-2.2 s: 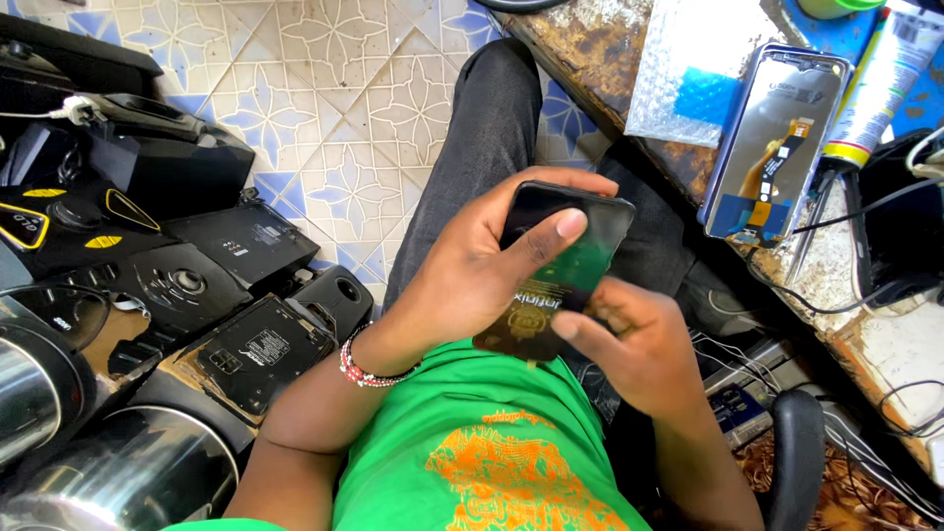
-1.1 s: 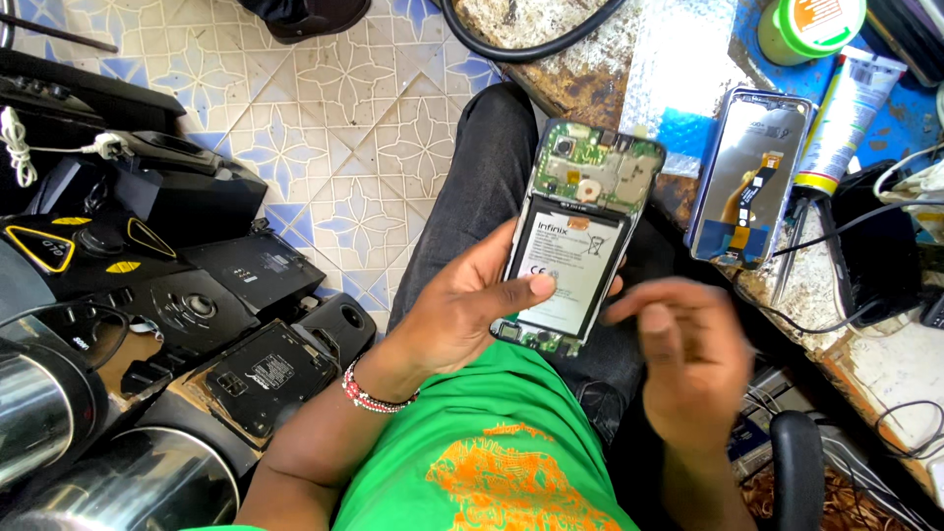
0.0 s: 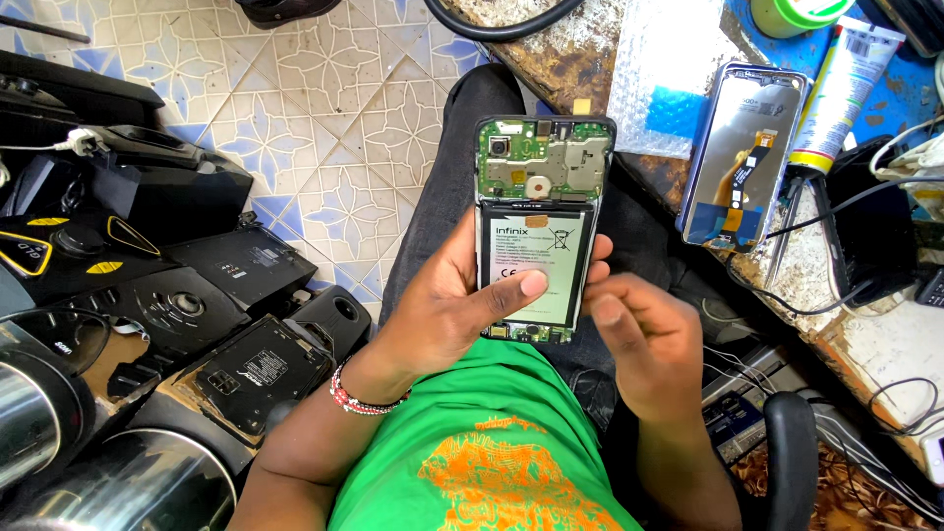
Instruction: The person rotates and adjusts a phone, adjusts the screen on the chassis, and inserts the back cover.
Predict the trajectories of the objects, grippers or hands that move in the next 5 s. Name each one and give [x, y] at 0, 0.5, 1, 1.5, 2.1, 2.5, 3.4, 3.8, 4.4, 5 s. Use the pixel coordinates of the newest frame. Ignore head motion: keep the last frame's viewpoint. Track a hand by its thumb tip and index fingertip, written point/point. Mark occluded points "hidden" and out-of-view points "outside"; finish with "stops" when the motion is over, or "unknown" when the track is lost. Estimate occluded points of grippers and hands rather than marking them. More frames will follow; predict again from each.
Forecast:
opened Infinix phone chassis: [540, 224] [538, 224] [531, 225] [555, 250] [532, 230] [513, 212] [506, 204] [512, 204] [499, 202] [524, 206]
left hand: [538, 283]/[554, 206] [545, 283]/[558, 215] [540, 289]/[555, 211] [554, 312]/[549, 221] [537, 290]/[536, 207] [523, 273]/[519, 200] [521, 266]/[525, 185] [527, 266]/[531, 183] [516, 260]/[516, 179] [519, 261]/[528, 191]
right hand: [603, 304]/[573, 308] [585, 302]/[608, 282] [592, 299]/[608, 300] [616, 259]/[627, 233] [587, 285]/[605, 219] [576, 311]/[590, 223] [578, 317]/[559, 314] [559, 316]/[554, 310] [565, 317]/[571, 318] [556, 297]/[562, 299]

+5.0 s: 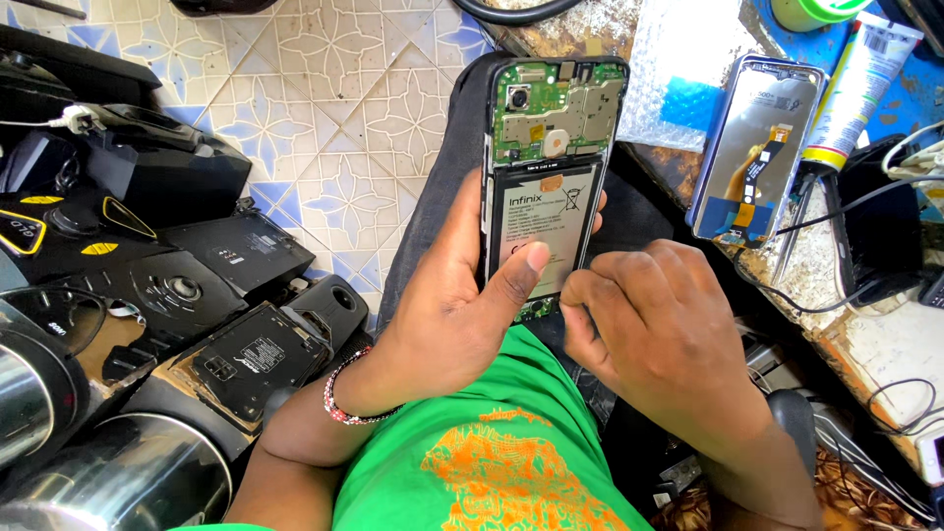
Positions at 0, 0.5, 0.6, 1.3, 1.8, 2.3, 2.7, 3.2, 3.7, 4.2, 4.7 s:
opened Infinix phone chassis: [550, 189] [555, 193] [555, 193] [545, 192] [545, 198] [571, 216] [546, 197] [527, 180] [514, 178] [516, 179] [532, 193]
left hand: [545, 245]/[552, 175] [552, 253]/[559, 178] [551, 251]/[560, 181] [550, 257]/[555, 183] [539, 264]/[544, 181] [555, 279]/[559, 183] [539, 269]/[549, 177] [525, 247]/[546, 162] [524, 248]/[529, 169] [525, 252]/[531, 167] [530, 268]/[533, 172]
right hand: [572, 286]/[579, 288] [575, 294]/[582, 299] [573, 296]/[583, 299] [575, 305]/[601, 227] [642, 294]/[628, 223] [634, 264]/[622, 204] [600, 286]/[578, 262] [587, 300]/[565, 307] [586, 298]/[564, 288] [572, 304]/[560, 288] [557, 310]/[545, 278]

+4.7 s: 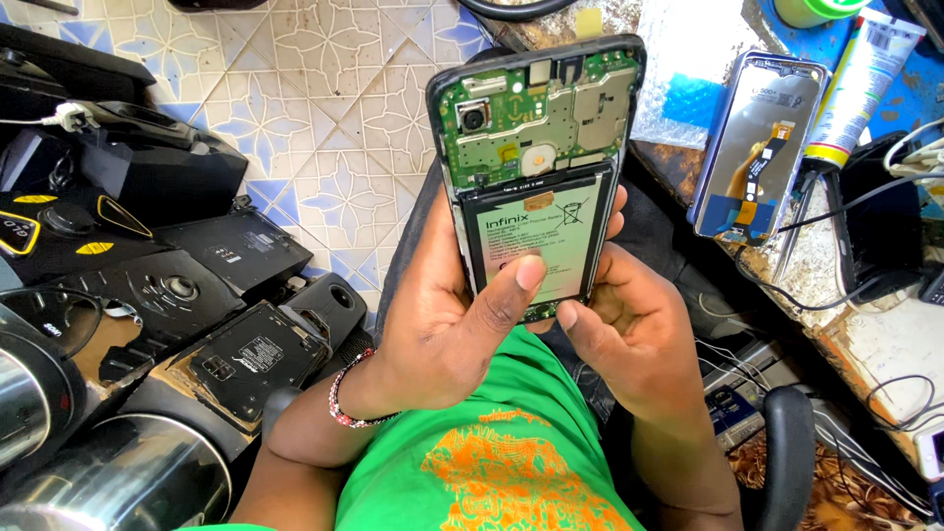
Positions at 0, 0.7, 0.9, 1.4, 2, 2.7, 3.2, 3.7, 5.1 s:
opened Infinix phone chassis: [537, 189] [549, 198] [553, 200] [534, 180] [522, 168] [542, 185] [552, 221] [580, 215] [551, 229]
phone screen panel with flex cable: [760, 149] [760, 149] [760, 149] [760, 149] [760, 149] [760, 149] [760, 149] [760, 149] [690, 53]
left hand: [537, 266]/[538, 168] [537, 274]/[528, 170] [539, 277]/[532, 177] [533, 263]/[533, 159] [518, 244]/[539, 154] [533, 263]/[547, 169] [542, 240]/[601, 183] [560, 195]/[623, 182] [533, 211]/[596, 193]
right hand: [561, 308]/[548, 275] [557, 311]/[544, 272] [558, 309]/[539, 267] [559, 309]/[540, 261] [598, 306]/[570, 300] [594, 298]/[589, 296] [577, 283]/[552, 267] [725, 236]/[753, 229] [680, 139]/[675, 104]

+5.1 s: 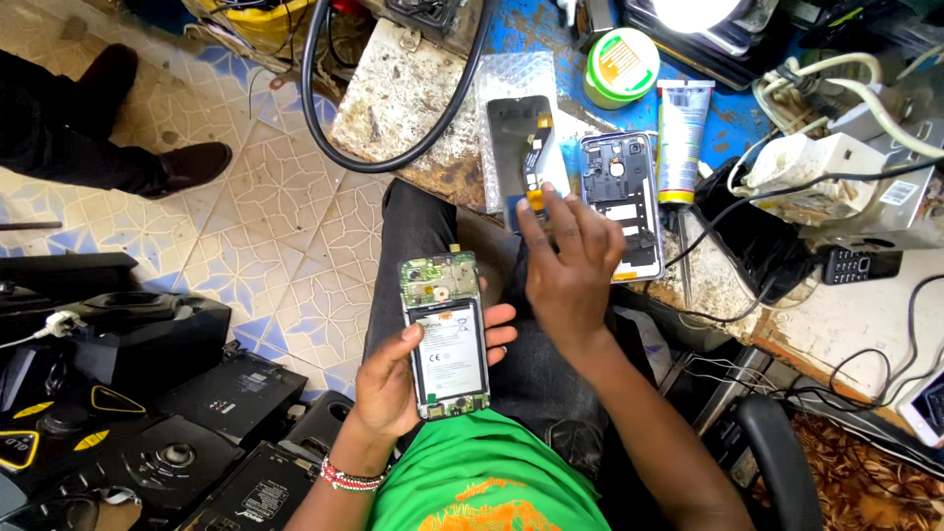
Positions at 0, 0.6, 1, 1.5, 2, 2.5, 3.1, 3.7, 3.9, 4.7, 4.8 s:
opened Infinix phone chassis: [445, 335] [436, 322] [439, 325] [434, 328] [429, 329] [438, 325] [450, 302] [456, 282] [455, 281] [455, 270] [455, 272]
small black plastic cover strip: hidden [616, 245] [616, 245] [616, 245] [619, 249] [671, 218] [623, 275] [520, 361] [550, 345] [479, 357] [477, 361]
left hand: [420, 329]/[481, 291] [412, 315]/[470, 280] [417, 320]/[477, 292] [410, 325]/[469, 285] [407, 324]/[468, 295] [414, 332]/[466, 302] [425, 336]/[465, 282] [437, 357]/[474, 267] [443, 363]/[476, 268] stops
right hand: [537, 228]/[519, 206] [596, 289]/[627, 241] [619, 261]/[628, 233] [623, 245]/[616, 229] [620, 245]/[628, 238] [675, 227]/[685, 216] [634, 290]/[642, 265] [559, 361]/[555, 345] [574, 345]/[588, 319] [514, 354]/[525, 336] [518, 360]/[524, 341]

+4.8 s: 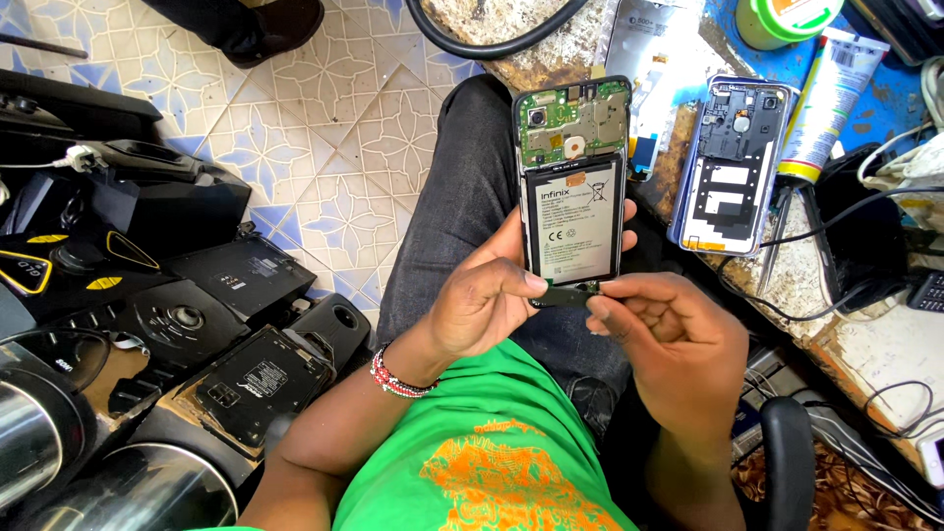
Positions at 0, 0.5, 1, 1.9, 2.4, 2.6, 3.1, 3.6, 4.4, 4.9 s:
opened Infinix phone chassis: [572, 189] [571, 194] [562, 195] [554, 193] [562, 198] [561, 198] [549, 190] [536, 182] [530, 187] [527, 190]
small black plastic cover strip: [565, 295] [572, 298] [576, 309] [571, 310] [570, 309] [573, 315] [571, 332] [792, 349] [813, 360] [602, 446]
left hand: [542, 290]/[589, 184] [560, 305]/[587, 189] [560, 308]/[583, 196] [551, 316]/[572, 196] [553, 310]/[575, 198] [553, 305]/[573, 196] [549, 309]/[566, 193] [555, 301]/[548, 189] [558, 299]/[544, 186] [588, 302]/[542, 202]
right hand: [598, 305]/[610, 287] [592, 301]/[612, 274] [604, 310]/[580, 320] [599, 319]/[615, 300] [594, 319]/[614, 295] [596, 325]/[614, 302] [613, 320]/[615, 319] [733, 360]/[723, 349] [747, 372]/[739, 364] [609, 409]/[603, 404]

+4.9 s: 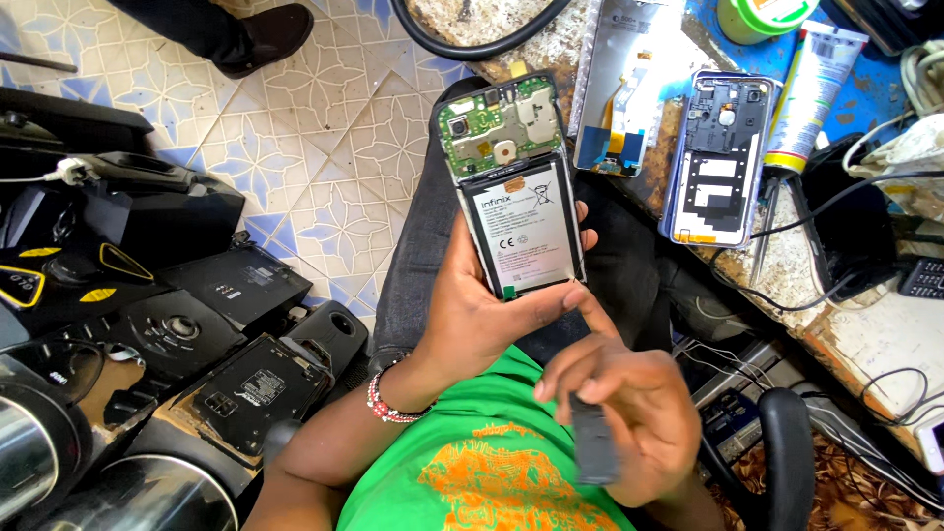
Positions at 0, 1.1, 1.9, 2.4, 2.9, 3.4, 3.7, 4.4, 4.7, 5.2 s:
opened Infinix phone chassis: [513, 189] [508, 191] [511, 189] [514, 192] [538, 194] [541, 197] [544, 201] [548, 212] [559, 224] [576, 235]
small black plastic cover strip: [593, 438] [549, 304] [555, 290] [558, 289] [550, 300] [555, 307] [556, 311] [552, 322] [554, 333] [561, 339]
left hand: [576, 297]/[529, 201] [546, 270]/[521, 194] [552, 274]/[525, 197] [556, 276]/[530, 202] [540, 306]/[551, 200] [544, 312]/[543, 208] [548, 312]/[551, 208] [539, 324]/[555, 217] [537, 330]/[544, 226] [549, 341]/[576, 240]
right hand: [598, 401]/[592, 397] [574, 318]/[608, 287] [559, 299]/[581, 277] [565, 299]/[598, 265] [574, 300]/[599, 270] [593, 300]/[596, 279] [591, 298]/[595, 286] [587, 317]/[598, 299] [584, 329]/[593, 301] [663, 240]/[657, 209]

